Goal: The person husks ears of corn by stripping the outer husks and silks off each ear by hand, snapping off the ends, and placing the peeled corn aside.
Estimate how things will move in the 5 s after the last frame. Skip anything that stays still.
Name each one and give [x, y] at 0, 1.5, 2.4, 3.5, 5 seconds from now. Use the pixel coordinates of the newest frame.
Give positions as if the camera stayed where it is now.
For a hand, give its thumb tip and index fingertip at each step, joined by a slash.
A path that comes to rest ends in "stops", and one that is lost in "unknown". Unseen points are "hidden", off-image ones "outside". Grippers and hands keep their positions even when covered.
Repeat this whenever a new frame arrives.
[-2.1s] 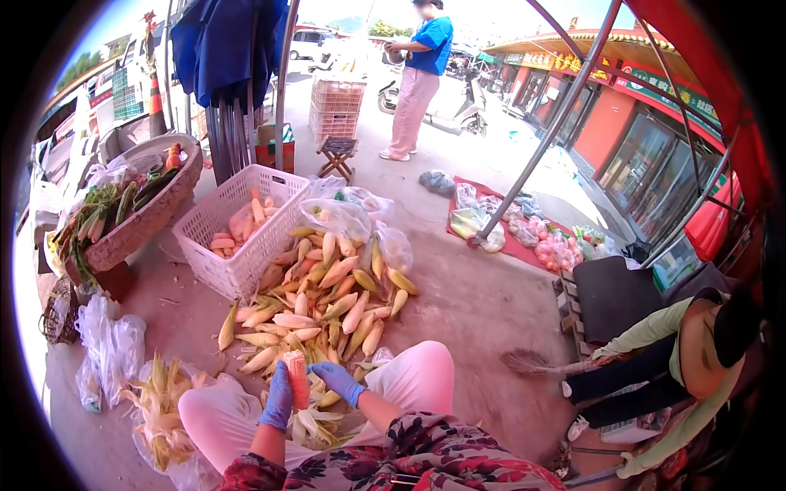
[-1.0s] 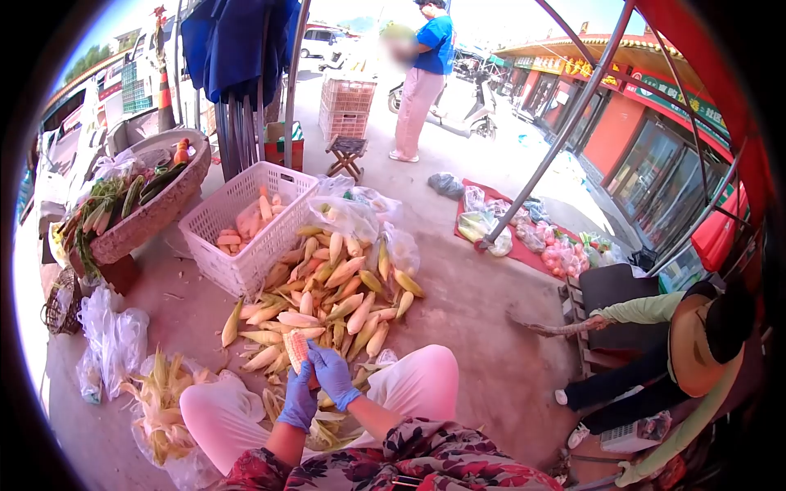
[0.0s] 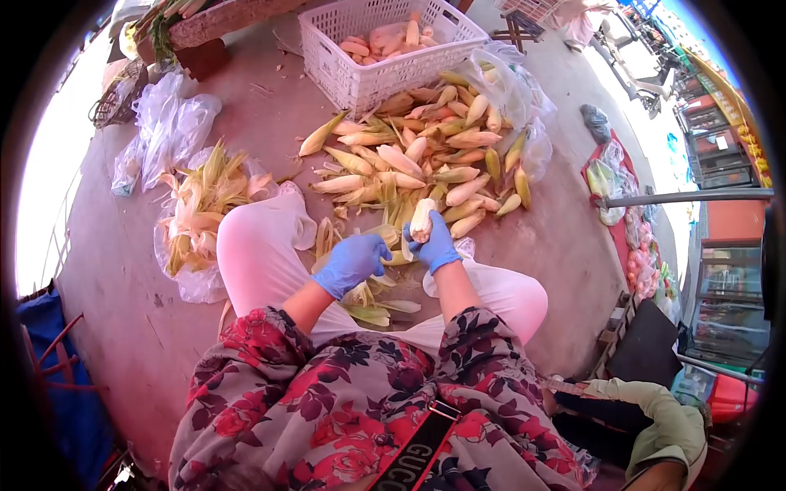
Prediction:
ear of corn: hidden [428, 141] [449, 133] [361, 102] [486, 144]
left hand: [380, 249]/[380, 257] [408, 141]/[426, 97] [442, 153]/[435, 123] [328, 69]/[354, 71] [450, 151]/[452, 166]
right hand: [432, 209]/[416, 216] [432, 125]/[415, 136] [478, 121]/[466, 114] [416, 152]/[418, 152] [515, 125]/[495, 127]

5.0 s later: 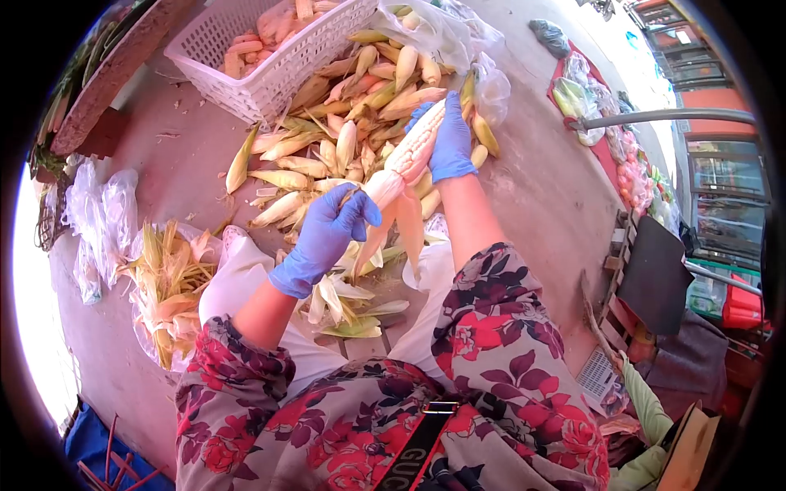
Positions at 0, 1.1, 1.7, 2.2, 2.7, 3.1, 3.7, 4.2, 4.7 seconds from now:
ear of corn: [415, 145] [316, 119] [289, 137] [253, 174] [274, 166] [301, 164] [334, 195] [330, 213] [322, 204]
short corn cob stub: hidden hidden hidden [300, 242] [371, 141] [388, 122] [321, 158] [318, 181] [306, 181]
tuft of pale corn husks: hidden hidden hidden [327, 258] [342, 209] [354, 197] [359, 250] [312, 266] [320, 257]
left hand: [360, 191]/[371, 209] [327, 159]/[328, 136] [299, 145]/[297, 142] [243, 156]/[279, 175] [279, 179]/[293, 146] [309, 188]/[308, 163] [332, 202]/[345, 183] [337, 235]/[331, 221] [331, 224]/[325, 213]
right hand: [453, 94]/[425, 103] [333, 167]/[345, 122] [307, 204]/[308, 183] [298, 252]/[285, 226] [341, 160]/[343, 152] [357, 146]/[355, 126] [335, 168]/[317, 168] [343, 226]/[338, 199] [333, 215]/[343, 199]

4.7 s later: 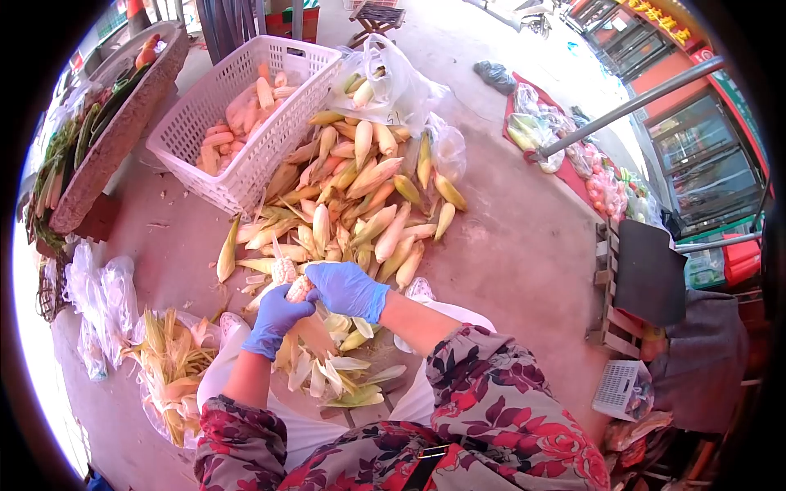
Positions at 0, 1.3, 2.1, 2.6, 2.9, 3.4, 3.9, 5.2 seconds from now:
ear of corn: [300, 290] [307, 265] [263, 264] [296, 284] [299, 282] [282, 268] [298, 284] [283, 284]
short corn cob stub: [284, 270] [281, 236] [237, 233] [282, 242] [278, 245] [274, 240] [290, 245] [249, 247]
tuft of pale corn husks: [306, 335] hidden [290, 271] [300, 287] [307, 296] [317, 310] [321, 319] hidden
left hand: [310, 306]/[304, 297] [316, 279]/[306, 258] [278, 280]/[267, 253] [299, 284]/[289, 251] [304, 281]/[288, 250] [300, 294]/[299, 275] [306, 306]/[303, 268] [269, 296]/[255, 278]
right hand: [311, 298]/[316, 283] [319, 235]/[314, 260] [303, 305]/[313, 291] [301, 274]/[296, 271] [303, 268]/[302, 268] [289, 268]/[281, 254] [298, 251]/[292, 262] [299, 273]/[294, 273]

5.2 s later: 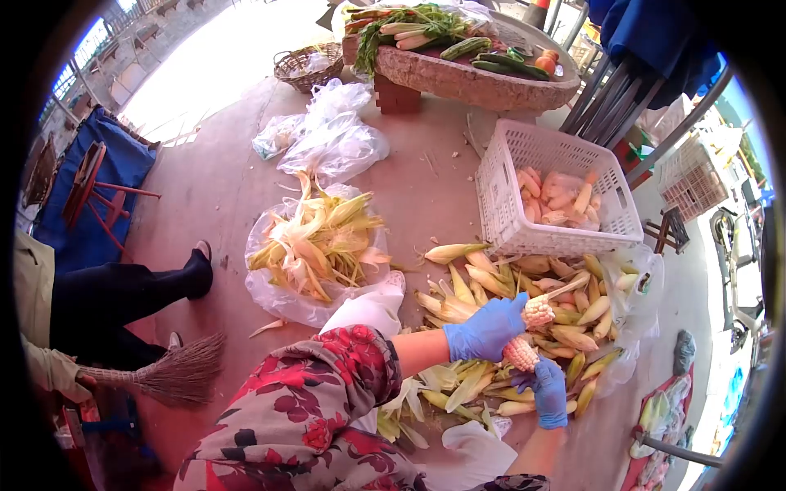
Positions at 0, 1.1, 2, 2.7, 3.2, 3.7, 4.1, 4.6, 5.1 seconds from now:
ear of corn: [521, 354] [508, 337] [508, 327] [508, 321] [523, 317] [523, 310] [532, 344] [563, 335] [567, 199]
short corn cob stub: [537, 313] [525, 291] [523, 282] [526, 277] [527, 273] [532, 273] [523, 266] [511, 258] [530, 263]
tuft of pale corn husks: hidden hidden hidden hidden hidden [526, 334] [499, 379] [498, 322] [510, 301]
left hand: [506, 347]/[515, 329] [499, 325]/[506, 311] [502, 319]/[509, 303] [502, 303]/[502, 294] [516, 324]/[530, 298] [519, 328]/[529, 300] [511, 363]/[520, 351] [507, 306]/[517, 296] [499, 289]/[514, 293]
right hand: [538, 363]/[526, 353] [528, 341]/[515, 345] [529, 333]/[518, 320] [531, 327]/[520, 334] [531, 342]/[519, 342] [535, 351]/[535, 342] [552, 346]/[552, 333] [578, 336]/[564, 337] [573, 266]/[564, 253]

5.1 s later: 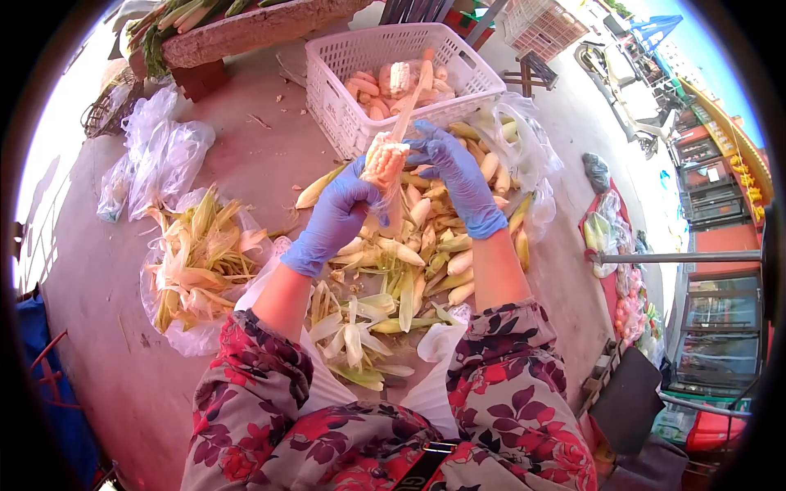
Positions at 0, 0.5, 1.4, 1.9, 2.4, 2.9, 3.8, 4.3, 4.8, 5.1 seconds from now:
short corn cob stub: [386, 162] [424, 212] [422, 281] hidden hidden hidden [416, 293] [425, 301] [411, 343] [417, 319]
tuft of pale corn husks: [386, 211] [405, 268] [344, 243] [343, 267] [345, 268] [354, 282] [428, 225] [437, 215] [443, 259] [416, 226]
left hand: [368, 205]/[385, 202] [429, 246]/[424, 209] [413, 267]/[415, 260] [410, 277]/[408, 270] [415, 274]/[411, 266] [413, 310]/[405, 295] [433, 275]/[433, 259] [455, 263]/[459, 265] [448, 291]/[442, 301] [433, 254]/[432, 265]
right hand: [434, 142]/[420, 134] [448, 196]/[436, 204] [416, 299]/[424, 271] [413, 288]/[422, 271] [419, 279]/[427, 267] [408, 305]/[416, 289] [404, 300]/[398, 282] [418, 305]/[411, 309] [398, 334]/[399, 334] [408, 304]/[408, 297]

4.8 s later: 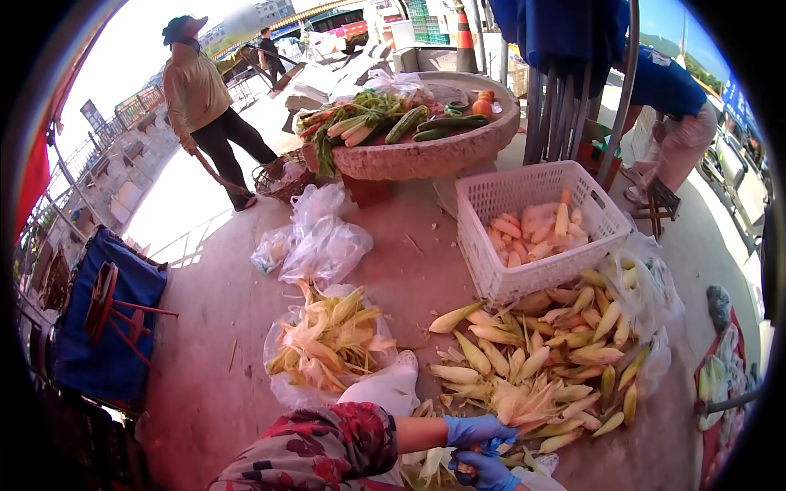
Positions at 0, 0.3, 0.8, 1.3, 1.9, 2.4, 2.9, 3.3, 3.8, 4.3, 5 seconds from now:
short corn cob stub: [468, 465] [483, 448] [506, 418] [505, 428] [524, 289] hidden hidden hidden hidden hidden hidden
tuft of pale corn husks: [526, 403] [512, 369] [502, 355] [520, 369] [495, 337] [321, 300] hidden hidden hidden hidden [311, 354]
bunch of loose green corn husks: [430, 464] [430, 464] [430, 464] [430, 464] [430, 464] [430, 464] [430, 464] [430, 464] [447, 427] [469, 402] [472, 384]
left hand: [519, 431]/[512, 440] [519, 397]/[517, 406] [517, 372]/[515, 388] [518, 388]/[503, 401] [500, 357]/[497, 372] [345, 319]/[343, 312] [388, 335]/[377, 304] [446, 351]/[448, 328] [446, 359]/[456, 339] [446, 361]/[455, 341] [500, 406]/[503, 338]
right hand: [459, 454]/[461, 455] [480, 434]/[484, 428] [493, 416]/[504, 413] [507, 425]/[520, 418] [536, 288]/[522, 292] [489, 433]/[486, 435] [474, 455]/[475, 458] [477, 415]/[497, 403] [426, 451]/[422, 432] [465, 417]/[468, 409] [494, 367]/[496, 357]

